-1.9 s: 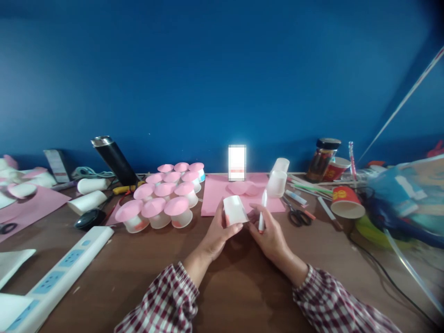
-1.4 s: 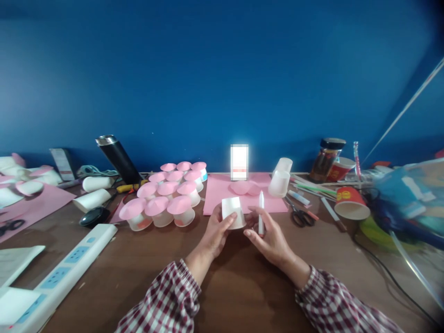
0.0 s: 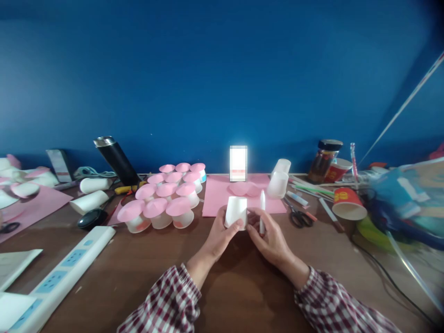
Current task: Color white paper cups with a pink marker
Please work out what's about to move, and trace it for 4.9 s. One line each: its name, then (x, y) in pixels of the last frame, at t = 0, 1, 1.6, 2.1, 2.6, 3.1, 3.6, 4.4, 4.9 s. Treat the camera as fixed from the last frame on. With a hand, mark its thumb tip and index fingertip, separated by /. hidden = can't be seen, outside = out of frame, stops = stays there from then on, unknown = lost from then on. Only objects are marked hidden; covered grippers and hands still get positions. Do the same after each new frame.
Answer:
white paper cup: (237, 212) (235, 210) (233, 207) (232, 206) (238, 207) (250, 216) (259, 228) (228, 205) (232, 204)
pink marker with white barrel: (262, 212) (261, 213) (263, 212) (263, 212) (263, 213) (266, 204) (267, 208) (267, 215) (274, 214)
left hand: (240, 219)/(236, 208) (236, 215)/(235, 204) (241, 222)/(219, 196) (236, 219)/(219, 196) (234, 218)/(228, 200) (237, 230)/(246, 225) (244, 239)/(249, 237) (220, 207)/(235, 208) (227, 211)/(230, 208)

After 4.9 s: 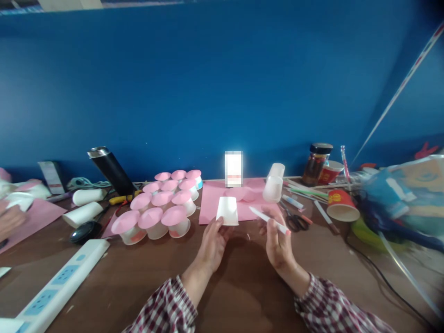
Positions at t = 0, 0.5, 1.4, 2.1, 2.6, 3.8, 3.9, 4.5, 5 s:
white paper cup: (228, 211) (236, 215) (237, 216) (237, 218) (238, 219) (240, 221) (239, 221) (241, 222) (238, 220)
pink marker with white barrel: (269, 220) (268, 229) (265, 234) (265, 231) (269, 228) (272, 225) stops
left hand: (223, 218)/(226, 215) (229, 220)/(237, 218) (232, 223)/(237, 222) (233, 222)/(237, 220) (234, 224)/(239, 219) (234, 223)/(241, 220) (234, 223)/(241, 220) (234, 224)/(242, 219) (230, 222)/(241, 219)
right hand: (271, 219)/(262, 212) (256, 228)/(254, 224) (253, 232)/(252, 228) (253, 230)/(252, 228) (257, 227)/(255, 225) (261, 222)/(259, 222) stops

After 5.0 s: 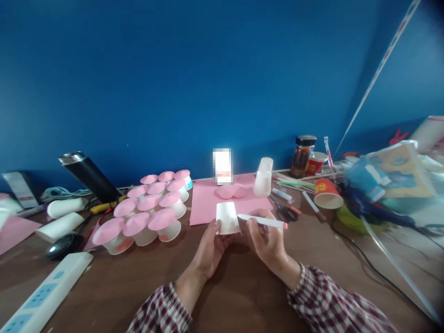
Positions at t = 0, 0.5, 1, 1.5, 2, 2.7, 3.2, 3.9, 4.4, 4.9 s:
pink marker with white barrel: (263, 221) (259, 226) (257, 227) (257, 228) (257, 227) (256, 225) stops
right hand: (250, 220)/(249, 219) (246, 226)/(244, 222) (244, 227)/(242, 224) (244, 226)/(242, 224) (244, 226)/(242, 224) stops

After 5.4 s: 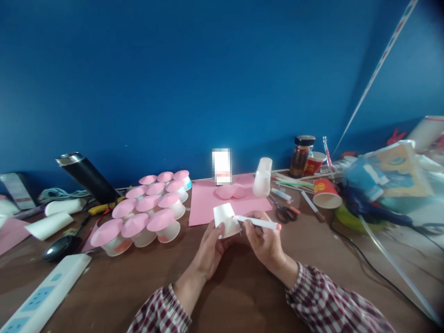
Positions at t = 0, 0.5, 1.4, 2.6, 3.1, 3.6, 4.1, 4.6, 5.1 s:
pink marker with white barrel: (258, 222) (258, 222) (255, 232) (254, 231) (255, 231) (255, 231) (255, 231) stops

